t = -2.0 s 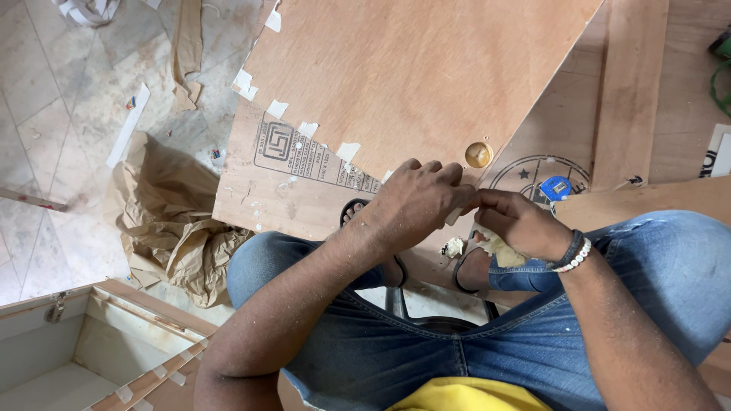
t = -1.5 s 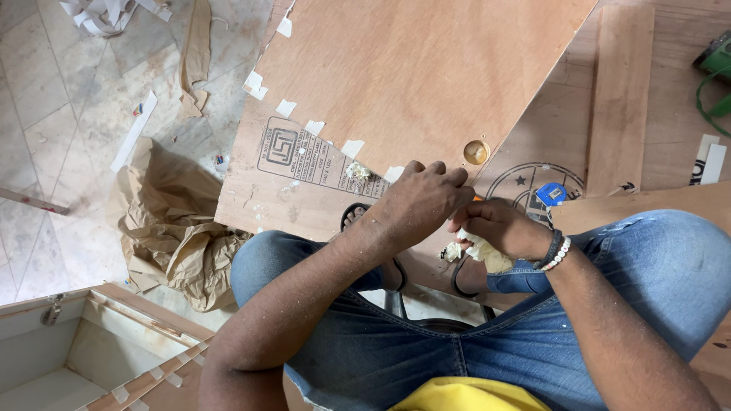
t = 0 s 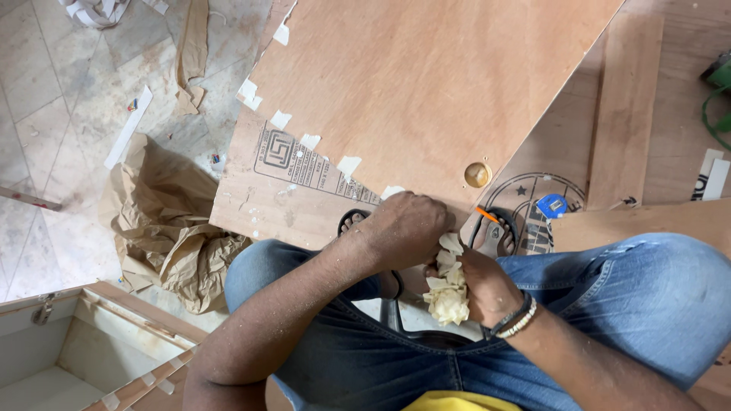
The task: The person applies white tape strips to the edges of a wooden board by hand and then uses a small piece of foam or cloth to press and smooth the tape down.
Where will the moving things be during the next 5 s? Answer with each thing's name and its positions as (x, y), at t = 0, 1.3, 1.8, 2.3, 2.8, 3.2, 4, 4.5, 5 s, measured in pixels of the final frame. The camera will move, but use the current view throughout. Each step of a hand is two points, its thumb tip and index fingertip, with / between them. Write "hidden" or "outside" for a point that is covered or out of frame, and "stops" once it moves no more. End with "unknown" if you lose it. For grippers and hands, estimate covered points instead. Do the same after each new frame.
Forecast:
plywood board with hinge hole: (423, 82) (421, 72) (426, 78) (426, 69) (424, 71) (429, 73) (432, 75) (439, 87) (444, 86)
crumpled wad of masking tape: (447, 295) (472, 259) (472, 260) (452, 275) (450, 259) (454, 258) (451, 249) (475, 241) (482, 237)
left hand: (433, 245)/(432, 237) (473, 222)/(487, 181) (475, 211)/(483, 178) (436, 205)/(457, 154) (439, 190)/(453, 164) (444, 179)/(443, 166) (448, 190)/(440, 179) (464, 218)/(467, 204) (458, 241)/(464, 220)
right hand: (454, 247)/(433, 255) (490, 214)/(466, 221) (490, 216)/(471, 223) (449, 248)/(441, 226) (459, 217)/(447, 219) (459, 230)/(452, 215) (477, 188)/(445, 202) (494, 195)/(492, 185) (474, 199)/(466, 198)

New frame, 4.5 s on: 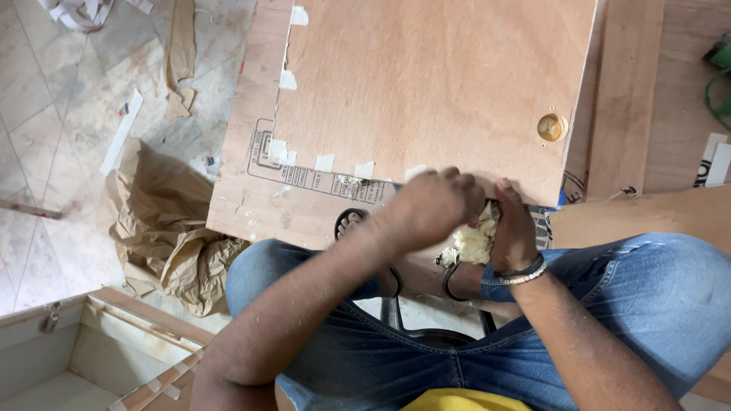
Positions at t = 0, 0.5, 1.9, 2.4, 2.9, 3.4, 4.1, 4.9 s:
plywood board with hinge hole: (434, 86) (438, 84) (440, 81) (440, 83) (443, 88) (449, 91) (445, 90) (437, 90)
crumpled wad of masking tape: (474, 241) (480, 236) (448, 253) (445, 253) (452, 242) (443, 236) (448, 226) (431, 256)
left hand: (463, 218)/(465, 204) (457, 241)/(462, 220) (432, 182)/(438, 161) (428, 168)/(423, 163) (438, 192)/(429, 186) (399, 167)/(401, 145) (392, 181)/(399, 155) (379, 166)/(369, 169)
right hand: (492, 194)/(489, 184) (471, 198)/(463, 197) (431, 223)/(427, 217) (432, 224)/(419, 214) (458, 175)/(435, 195) (440, 190)/(426, 202) (436, 183)/(431, 197) (416, 233)/(399, 200)

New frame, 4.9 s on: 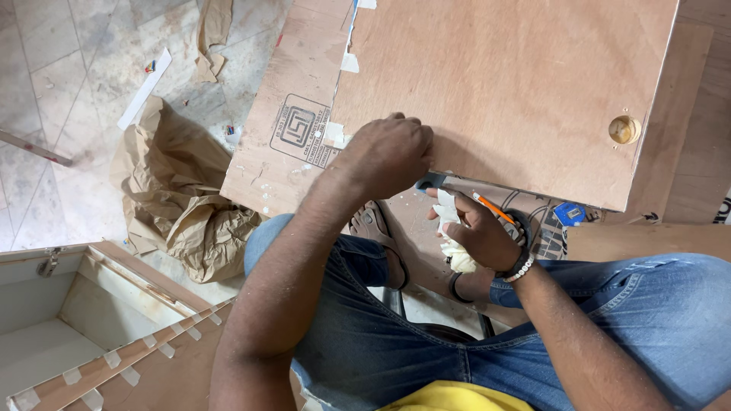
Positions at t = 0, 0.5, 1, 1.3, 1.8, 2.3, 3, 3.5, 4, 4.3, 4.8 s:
plywood board with hinge hole: (497, 86) (531, 88) (549, 86) (543, 85) (544, 86) (546, 91) (539, 92) (540, 98) (543, 99) (553, 102) (564, 108)
crumpled wad of masking tape: (458, 253) (476, 240) (505, 248) (501, 249) (506, 248) (503, 241) (472, 250) (474, 258) (479, 249) (502, 243) (507, 259)
left hand: (423, 156)/(411, 158) (479, 196)/(462, 203) (499, 208)/(497, 189) (483, 222)/(498, 161) (468, 200)/(487, 158) (472, 199)/(486, 160) (444, 192)/(449, 173) (446, 174)/(441, 169) (456, 173)/(449, 165) (471, 198)/(459, 198) (485, 288)/(467, 283)
right hand: (447, 228)/(432, 194) (513, 186)/(466, 210) (511, 187)/(487, 198) (500, 191)/(490, 210) (498, 201)/(492, 212) (487, 202)/(492, 202) (472, 214)/(462, 201) (468, 214)/(458, 216) (486, 192)/(463, 205) (508, 194)/(492, 209) (495, 212)/(473, 227)

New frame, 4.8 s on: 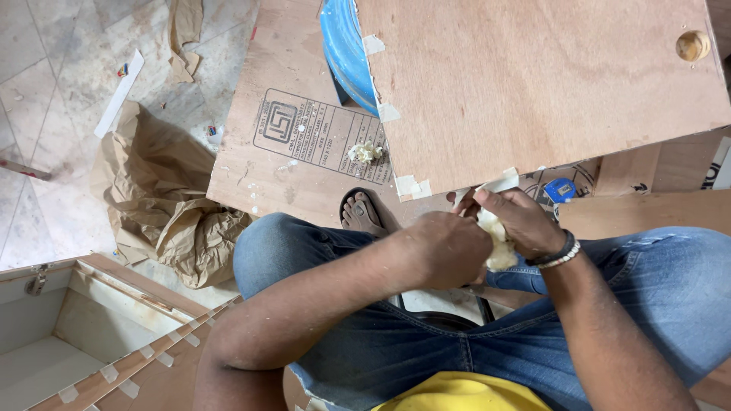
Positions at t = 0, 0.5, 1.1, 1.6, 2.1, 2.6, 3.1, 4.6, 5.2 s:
plywood board with hinge hole: (543, 82) (539, 80) (536, 78) (537, 74) (529, 65) (529, 65) (529, 65) (507, 62) (527, 79)
crumpled wad of masking tape: (497, 242) (546, 244) (516, 260) (480, 229) (518, 269) (563, 203) (538, 213) (592, 216) (588, 251)
left hand: (476, 273)/(458, 270) (423, 193)/(440, 147) (440, 194)/(444, 147) (452, 195)/(447, 147) (506, 267)/(528, 215) (554, 225)/(566, 196) (545, 185)/(549, 115) (488, 197)/(440, 198) (511, 248)/(522, 212)
right hand: (482, 195)/(462, 213) (492, 207)/(501, 205) (465, 251)/(483, 231) (459, 189)/(464, 183) (471, 245)/(462, 211) (628, 164)/(562, 166) (514, 242)/(533, 175) (586, 177)/(583, 187) (552, 226)/(562, 220)

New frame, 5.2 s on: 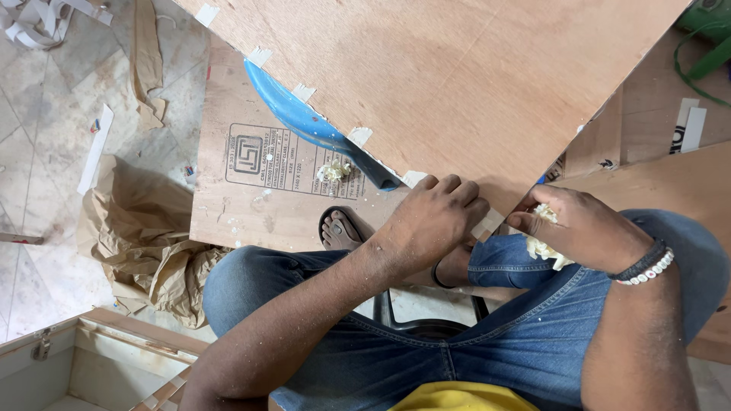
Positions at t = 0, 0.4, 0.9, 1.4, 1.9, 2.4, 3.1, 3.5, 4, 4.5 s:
plywood board with hinge hole: (457, 80) (457, 80) (446, 81) (446, 88) (446, 86) (433, 68) (432, 66) (436, 64) (429, 69) (435, 72)
crumpled wad of masking tape: (546, 237) (538, 245) (491, 280) (468, 273) (451, 272) (474, 250) (496, 237) (498, 235) (495, 253) (498, 256)
left hand: (472, 246)/(477, 209) (477, 222)/(474, 207) (487, 239)/(466, 208) (463, 238)/(456, 230) (463, 218)/(467, 200) (500, 223)/(491, 187) (494, 210)/(486, 190) (498, 217)/(485, 197) (498, 222)/(485, 192) (498, 226)/(483, 203)
right hand: (507, 218)/(518, 210) (502, 231)/(510, 223) (493, 245)/(460, 268) (480, 229)/(457, 236) (447, 243)/(432, 254) (482, 220)/(476, 220) (508, 206)/(503, 191) (518, 193)/(508, 192) (516, 200)/(483, 226) (511, 204)/(485, 222)

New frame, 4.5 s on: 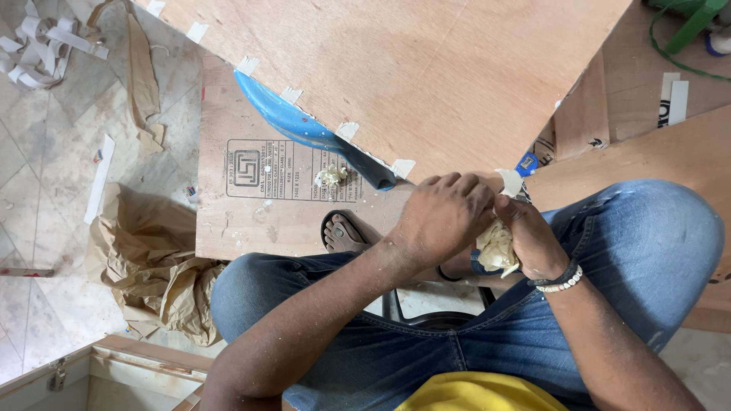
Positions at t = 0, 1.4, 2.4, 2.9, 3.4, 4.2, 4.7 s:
plywood board with hinge hole: (417, 74) (418, 70) (415, 71) (435, 73) (429, 73) (401, 57) (387, 66)
crumpled wad of masking tape: (497, 248) (467, 247) (517, 231) (467, 265) (488, 235) (536, 202) (517, 217)
left hand: (492, 217)/(476, 196) (475, 223)/(486, 187) (486, 215)/(492, 161) (389, 138)/(369, 96) (276, 94)/(252, 106) (262, 130)/(266, 138) (455, 221)/(446, 223)
right hand: (504, 195)/(481, 215) (478, 208)/(466, 210) (553, 198)/(537, 201) (468, 232)/(459, 223) (515, 184)/(504, 197) (575, 155)/(564, 159) (559, 168)/(524, 185)

